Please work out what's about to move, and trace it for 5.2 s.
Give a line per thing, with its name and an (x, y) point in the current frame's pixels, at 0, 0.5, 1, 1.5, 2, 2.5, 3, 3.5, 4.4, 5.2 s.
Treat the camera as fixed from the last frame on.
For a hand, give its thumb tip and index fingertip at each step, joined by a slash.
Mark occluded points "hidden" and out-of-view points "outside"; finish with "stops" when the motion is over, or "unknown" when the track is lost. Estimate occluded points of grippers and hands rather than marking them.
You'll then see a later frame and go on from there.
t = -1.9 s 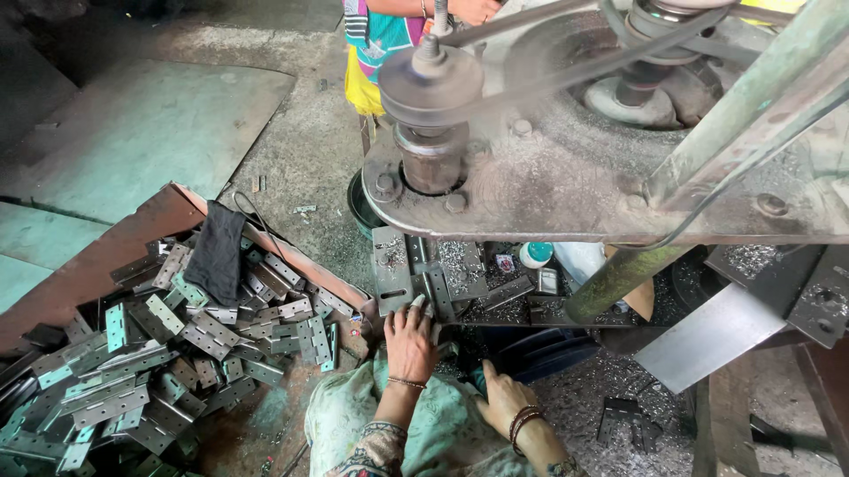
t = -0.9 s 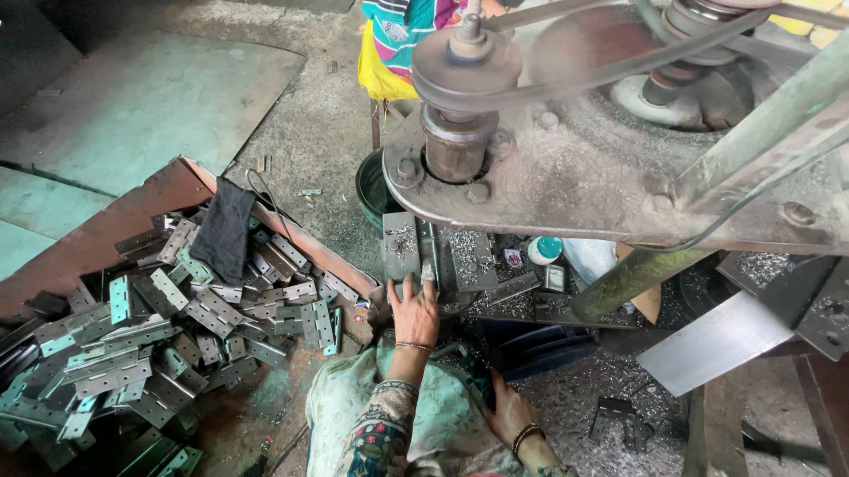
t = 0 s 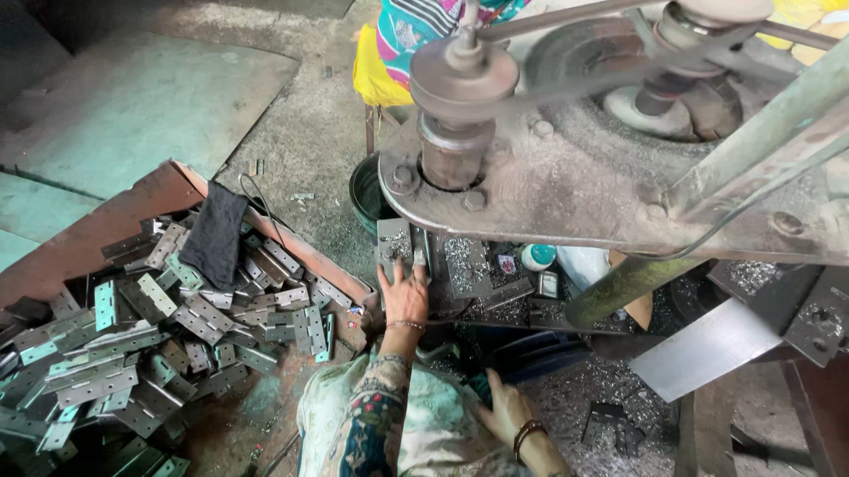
metal lever with teal-wrapped grip: (479, 386) (479, 392) (478, 389) (481, 380) (481, 367) (481, 375) (482, 383) (482, 390) (483, 390) (479, 396)
steel hinge: (431, 253) (429, 249) (432, 245) (440, 280) (431, 321) (446, 298) (442, 283) (438, 269) (436, 260) (430, 253)
left hand: (420, 277)/(417, 261) (415, 264)/(414, 248) (416, 254)/(415, 235) (436, 316)/(425, 292) (429, 327)/(425, 306) (410, 312)/(403, 284) (441, 312)/(430, 297) (434, 299)/(428, 287) (428, 290)/(425, 285) (420, 278)/(418, 274)
right hand: (482, 405)/(493, 366) (480, 402)/(490, 366) (495, 404)/(490, 370) (484, 402)/(494, 363) (472, 375)/(486, 347) (474, 310)/(479, 298) (464, 336)/(460, 312) (486, 408)/(495, 368) stops

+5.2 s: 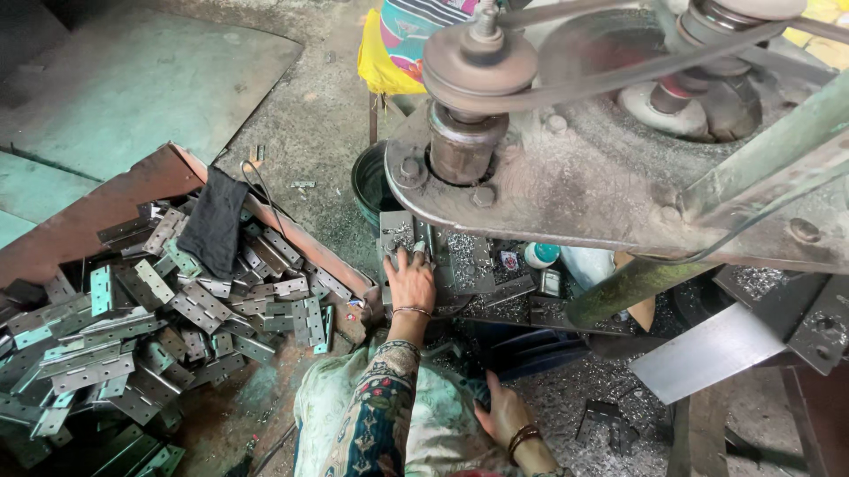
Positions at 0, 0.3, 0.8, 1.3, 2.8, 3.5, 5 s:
steel hinge: (309, 322) (309, 322) (309, 322) (303, 330) (438, 281) (445, 273) (439, 247)
left hand: (426, 272)/(423, 268) (435, 279)/(432, 272) (441, 268)/(435, 260) (306, 348)/(295, 326) (439, 310)/(434, 292) (444, 298)/(436, 288) (436, 282)/(433, 266)

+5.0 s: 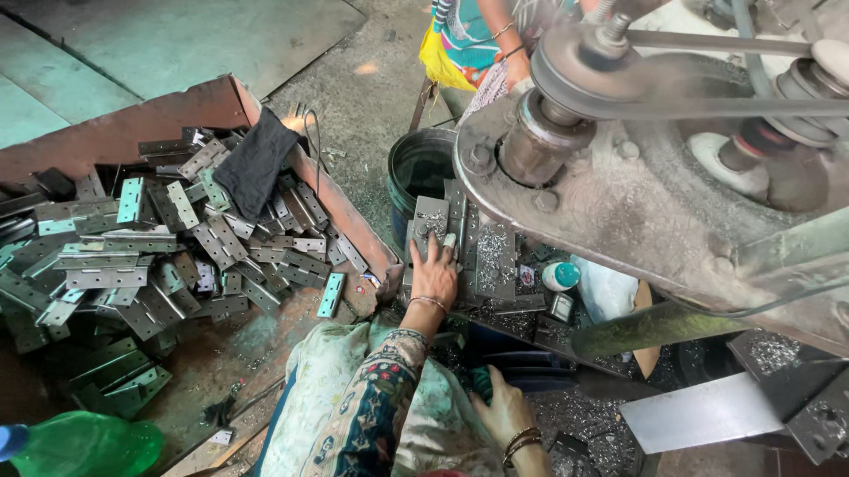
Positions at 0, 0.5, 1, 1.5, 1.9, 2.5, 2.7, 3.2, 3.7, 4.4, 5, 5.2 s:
metal lever with teal-wrapped grip: (480, 383) (474, 390) (463, 397) (480, 383) (478, 378) hidden hidden hidden hidden (474, 369) (468, 392) (470, 392)
steel hinge: (460, 241) (461, 234) (456, 231) (459, 286) (452, 310) (452, 305) (453, 304) (458, 305) (454, 305) (460, 288) (459, 262) (459, 262)
left hand: (450, 273)/(450, 258) (453, 257)/(450, 246) (449, 254)/(449, 242) (445, 320)/(445, 297) (451, 340)/(455, 318) (441, 306)/(435, 281) (455, 322)/(447, 301) (466, 334)/(458, 305) (449, 339)/(449, 319) (453, 320)/(447, 302) (453, 292)/(448, 278) (451, 291)/(448, 278)
right hand: (472, 400)/(493, 369) (469, 401)/(489, 371) (460, 414)/(481, 381) (471, 398)/(490, 371) (473, 390)/(491, 359) (469, 331)/(472, 306) (472, 334)/(468, 303) (472, 346)/(472, 309) (463, 351)/(467, 319) (472, 383)/(481, 351) (467, 404)/(486, 371) (470, 414)/(488, 374)

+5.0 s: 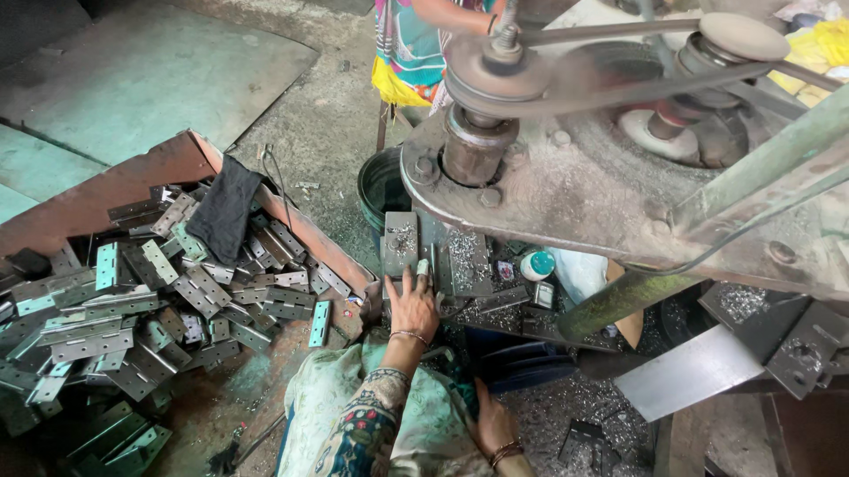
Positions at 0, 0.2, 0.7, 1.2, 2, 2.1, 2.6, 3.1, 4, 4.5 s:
metal lever with teal-wrapped grip: (467, 396) (468, 396) (470, 403) (467, 405) (479, 398) (480, 388) (469, 386) stops
steel hinge: (439, 270) (440, 270) (444, 262) (441, 251) (437, 239) stops
steel hinge: (320, 323) (320, 323) (320, 323) (320, 323) (320, 323) (320, 323) (306, 326) (301, 335) (370, 290) (443, 281)
left hand: (433, 300)/(428, 288) (431, 299)/(428, 288) (431, 289)/(431, 276) (429, 284)/(428, 271) (431, 288)/(428, 272) (408, 299)/(406, 279) (301, 349)/(296, 333) (296, 357)/(293, 334) (380, 319)/(360, 298) (436, 319)/(440, 298)

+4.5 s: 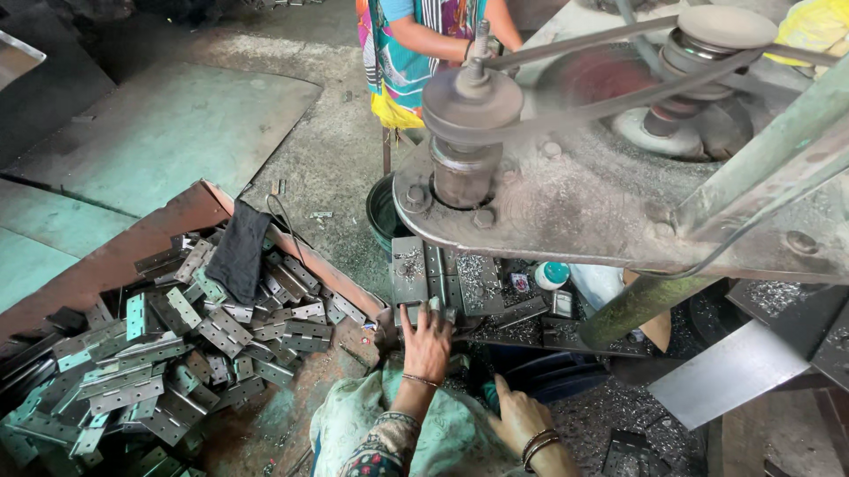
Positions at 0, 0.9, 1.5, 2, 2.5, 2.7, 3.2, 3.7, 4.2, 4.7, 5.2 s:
metal lever with teal-wrapped grip: (490, 392) (488, 408) (489, 411) (489, 410) (486, 408) (484, 411) (492, 397) (488, 402) stops
steel hinge: (448, 294) (444, 274) (442, 271) (443, 271) (439, 268) (440, 265) (449, 286) (450, 320) (472, 328) (453, 301) (450, 282)
left hand: (445, 334)/(448, 312) (439, 303)/(434, 300) (438, 300)/(434, 297) (429, 291)/(431, 285) (430, 278)/(429, 276) (429, 275)/(428, 274) (449, 316)/(438, 304) (437, 354)/(438, 333) (439, 332)/(438, 316) (454, 329)/(442, 312) (451, 307)/(440, 292)
right hand: (491, 418)/(501, 373) (489, 427)/(500, 384) (497, 421)/(500, 384) (493, 424)/(501, 387) (492, 424)/(499, 388) (497, 428)/(496, 389) (493, 419)/(505, 378) (486, 423)/(500, 383) (490, 341)/(495, 324) (467, 350)/(462, 322) (508, 418)/(503, 379)

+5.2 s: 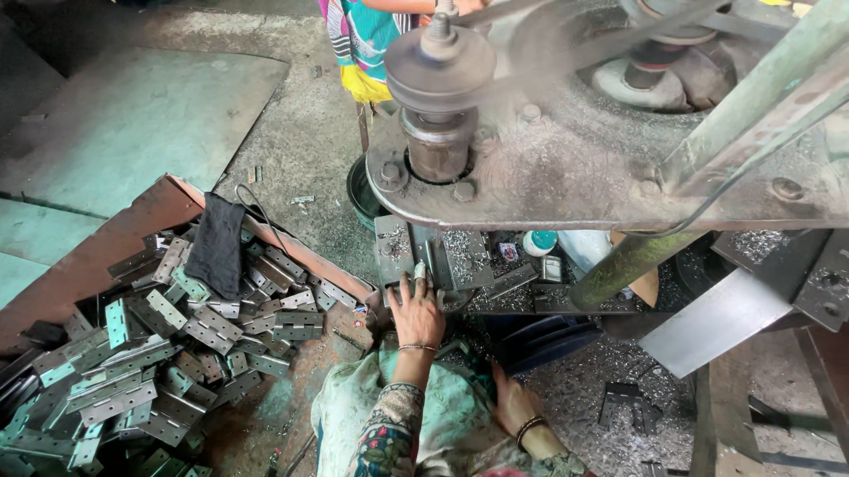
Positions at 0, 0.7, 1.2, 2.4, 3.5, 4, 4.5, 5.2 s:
steel hinge: (436, 265) (430, 255) (426, 251) (430, 240) (430, 240) (430, 240) (430, 240) hidden
steel hinge: (299, 325) (299, 325) (299, 325) (303, 341) (305, 333) (406, 304) (443, 286) (438, 264)
left hand: (439, 290)/(427, 277) (426, 285)/(422, 278) (418, 275)/(415, 266) (319, 358)/(310, 334) (294, 337)/(286, 330) (405, 341)/(413, 320) (436, 321)/(430, 300) (431, 299)/(427, 285)
right hand: (504, 395)/(497, 358) (500, 398)/(496, 360) (488, 406)/(488, 363) stops

